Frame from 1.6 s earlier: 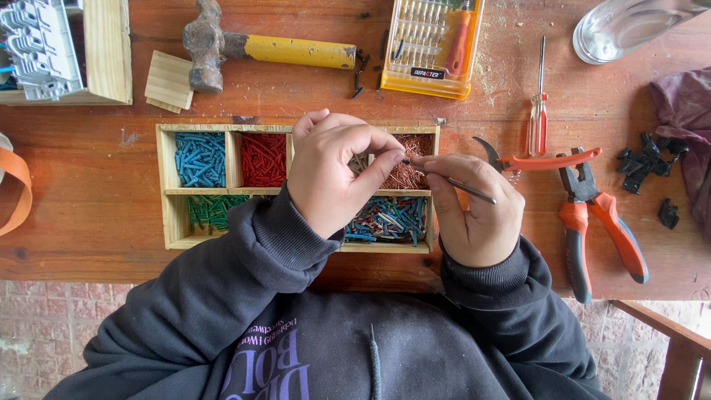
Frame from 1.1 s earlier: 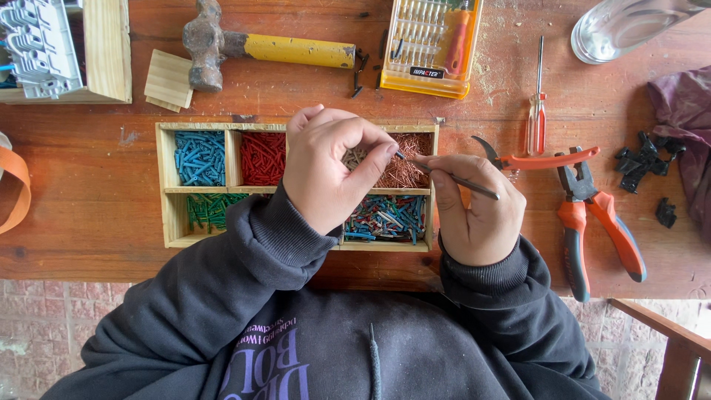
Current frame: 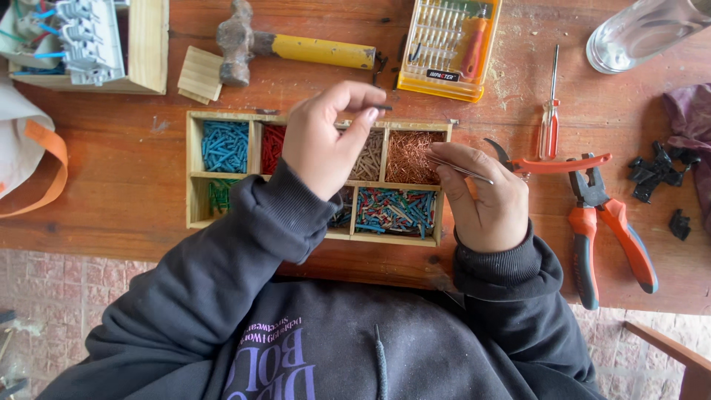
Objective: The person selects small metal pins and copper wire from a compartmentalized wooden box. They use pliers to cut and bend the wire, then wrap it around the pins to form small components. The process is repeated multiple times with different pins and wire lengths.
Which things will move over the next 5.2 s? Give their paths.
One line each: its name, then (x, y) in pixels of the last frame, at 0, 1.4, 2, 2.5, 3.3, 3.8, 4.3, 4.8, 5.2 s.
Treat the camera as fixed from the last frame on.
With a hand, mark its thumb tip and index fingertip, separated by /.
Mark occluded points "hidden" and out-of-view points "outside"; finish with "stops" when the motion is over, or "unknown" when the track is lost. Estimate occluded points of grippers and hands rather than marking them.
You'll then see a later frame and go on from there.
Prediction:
metal tweezers: (461, 170) (333, 213) (330, 209) (403, 200) (437, 172) stops
black insulated wire piece: (380, 107) (373, 90) stops
short black insulated wire piece: hidden hidden hidden (391, 194) (414, 156) (418, 155) hidden hidden hidden
left hand: (368, 109)/(383, 97) (241, 211)/(259, 203) (250, 210)/(261, 201) (345, 206)/(340, 181) (403, 151)/(415, 148) (412, 145)/(415, 150) (414, 147)/(411, 152) (413, 140)/(416, 156) (419, 144)/(417, 163)
right hand: (442, 161)/(435, 144) (340, 218)/(342, 216) (339, 212)/(337, 210) (411, 206)/(425, 213) (452, 186)/(441, 165) (454, 179)/(448, 167) (451, 179)/(441, 168) (449, 179)/(438, 167) (448, 180)/(428, 173)

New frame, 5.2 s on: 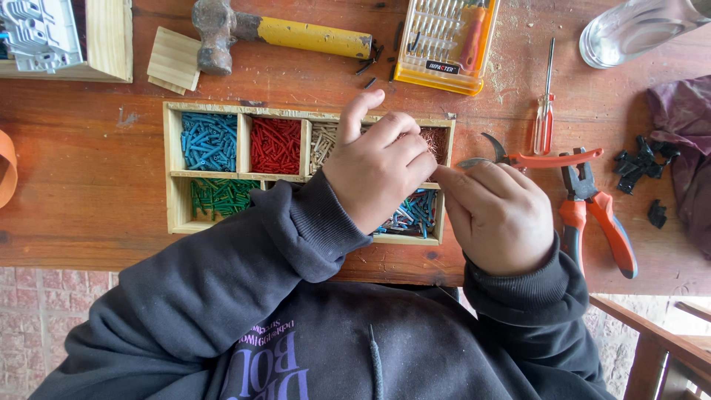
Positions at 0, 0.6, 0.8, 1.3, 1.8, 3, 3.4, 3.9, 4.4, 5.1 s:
metal tweezers: (437, 169) (442, 175) (453, 175) (438, 175) (436, 160) hidden hidden (455, 164) (439, 169) (392, 220)
short black insulated wire piece: hidden hidden hidden (418, 145) (422, 148) hidden hidden (416, 150) (391, 87) hidden
left hand: (423, 143)/(421, 162) (421, 137)/(423, 160) (435, 151)/(428, 155) (415, 130)/(430, 130) (414, 135)/(428, 140) (427, 147)/(430, 164) (435, 151)/(428, 160) (418, 138)/(424, 142) (386, 97)/(390, 71) (249, 182)/(278, 171)
right hand: (453, 179)/(432, 171) (479, 196)/(449, 167) (481, 194)/(458, 165) (439, 179)/(435, 166) (444, 169)/(440, 159) (446, 179)/(441, 166) (439, 177)/(442, 173) (466, 177)/(457, 159) (445, 178)/(436, 157) (375, 209)/(370, 198)

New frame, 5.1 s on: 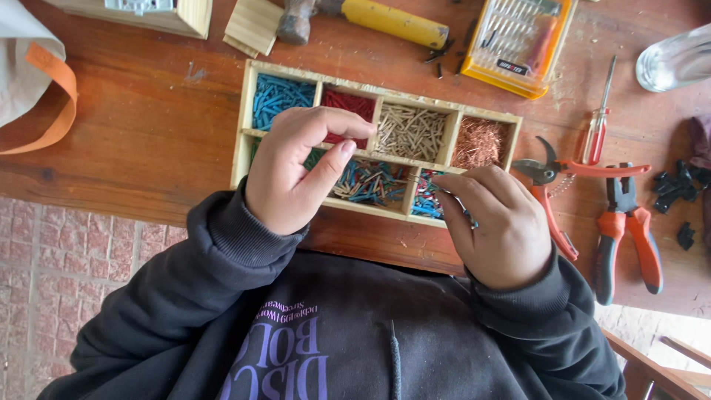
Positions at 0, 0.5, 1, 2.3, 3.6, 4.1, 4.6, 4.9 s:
metal tweezers: (457, 202) (438, 203) (420, 204) (467, 159) (423, 194) (523, 181) (532, 192) (513, 200)
blue insulated wire piece: hidden hidden hidden hidden (403, 188) (511, 151) (509, 178) (508, 193)
left hand: (352, 138)/(372, 135) (322, 154)/(345, 158) (341, 171)/(359, 167) (404, 152)/(417, 154) (391, 192)/(396, 165) (510, 158)/(515, 156) (527, 168)/(534, 176) (516, 177)/(524, 181)
right hand: (440, 190)/(437, 178) (397, 184)/(394, 182) (427, 201)/(421, 200) (475, 163)/(470, 142) (438, 196)/(435, 189) (536, 185)/(531, 177) (547, 197)/(546, 189) (531, 205)/(528, 194)

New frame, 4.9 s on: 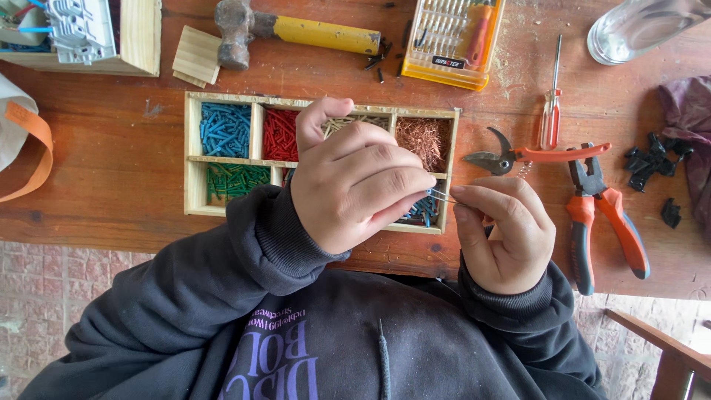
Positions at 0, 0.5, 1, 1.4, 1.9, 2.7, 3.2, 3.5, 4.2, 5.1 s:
metal tweezers: (446, 197) (382, 178) (366, 184) (354, 188) (341, 193) (335, 188) (322, 200) (319, 209) (367, 224) (363, 303)
blue insulated wire piece: (430, 191) (366, 176) (226, 119) hidden hidden hidden hidden hidden hidden hidden
tan insulated wire piece: hidden hidden hidden hidden hidden hidden (302, 196) (295, 205) (310, 225) (316, 267)
left hand: (426, 176)/(432, 179) (248, 161)/(253, 121) (144, 152)/(156, 138) (162, 156)/(176, 146) (167, 155)/(185, 149) (165, 154)/(185, 151) (261, 196)/(257, 186) (284, 197)/(276, 205) (291, 218)/(286, 228) (305, 263)/(320, 255)
right hand: (463, 200)/(459, 189) (395, 190)/(387, 192) (268, 149)/(251, 130) (373, 171)/(358, 161) (350, 199)/(350, 191) (347, 197)/(344, 195) (344, 213)/(335, 198) (344, 223)/(332, 209) (350, 239)/(354, 211) (328, 289)/(326, 274)

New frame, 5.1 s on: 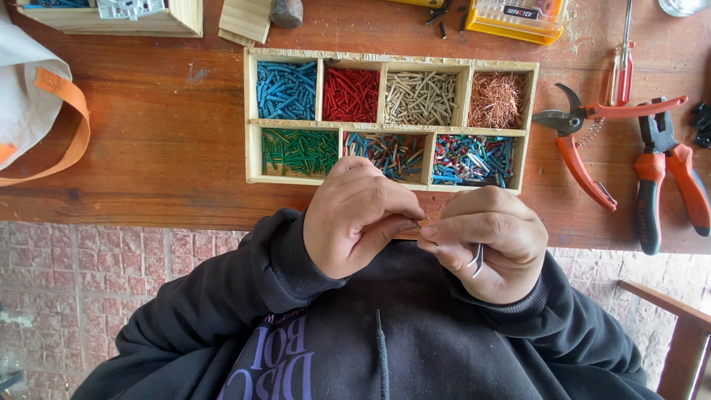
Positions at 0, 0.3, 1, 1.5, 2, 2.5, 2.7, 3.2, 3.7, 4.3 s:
metal tweezers: (477, 259) (478, 257) (517, 209) (512, 228) (497, 229) (493, 224) (489, 219) (538, 201) (590, 182) outside
tan insulated wire piece: (420, 226) (413, 237) (452, 226) (450, 237) (437, 236) (438, 233) (437, 236) (442, 227) (516, 215) (626, 182)
left hand: (412, 220)/(420, 214) (414, 228)/(425, 227) (426, 240)/(430, 243) (430, 241)/(422, 232) (421, 239)/(416, 236) (437, 242)/(433, 238) (439, 249)/(430, 242) (442, 251)/(431, 239) (517, 203)/(517, 203) (695, 73)/outside
right hand: (435, 247)/(428, 233) (438, 248)/(427, 236) (480, 223)/(485, 212) (468, 237)/(476, 230) (462, 236)/(473, 230) (444, 234)/(453, 228) (453, 232)/(451, 232) (460, 219)/(453, 219) (576, 191)/(567, 190) outside

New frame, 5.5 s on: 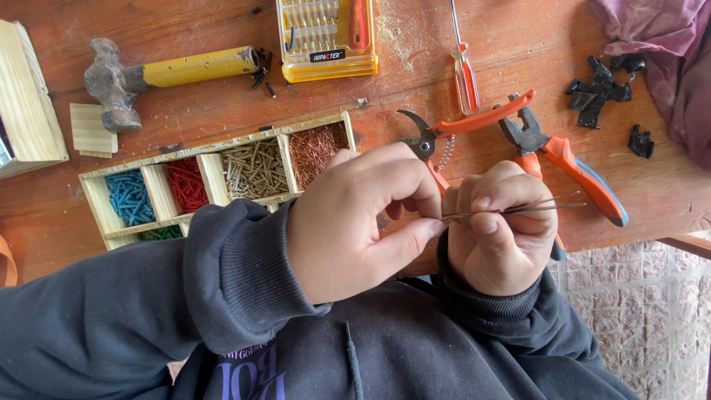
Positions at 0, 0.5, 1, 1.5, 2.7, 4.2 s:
metal tweezers: (520, 208) (470, 209) (439, 182) (461, 108) (290, 231) (334, 195)
tan insulated wire piece: (459, 217) (426, 223) (406, 149) (390, 87) stops
left hand: (439, 227)/(428, 223) (386, 234)/(382, 235) (350, 232)/(344, 235) (307, 164)/(298, 170) (157, 251)/(161, 246) (294, 208)/(286, 213)
right hand: (482, 217)/(485, 210) (430, 227)/(433, 215) (396, 193)/(408, 204) (441, 106)/(437, 93) (276, 229)/(268, 228) (347, 202)/(351, 195)

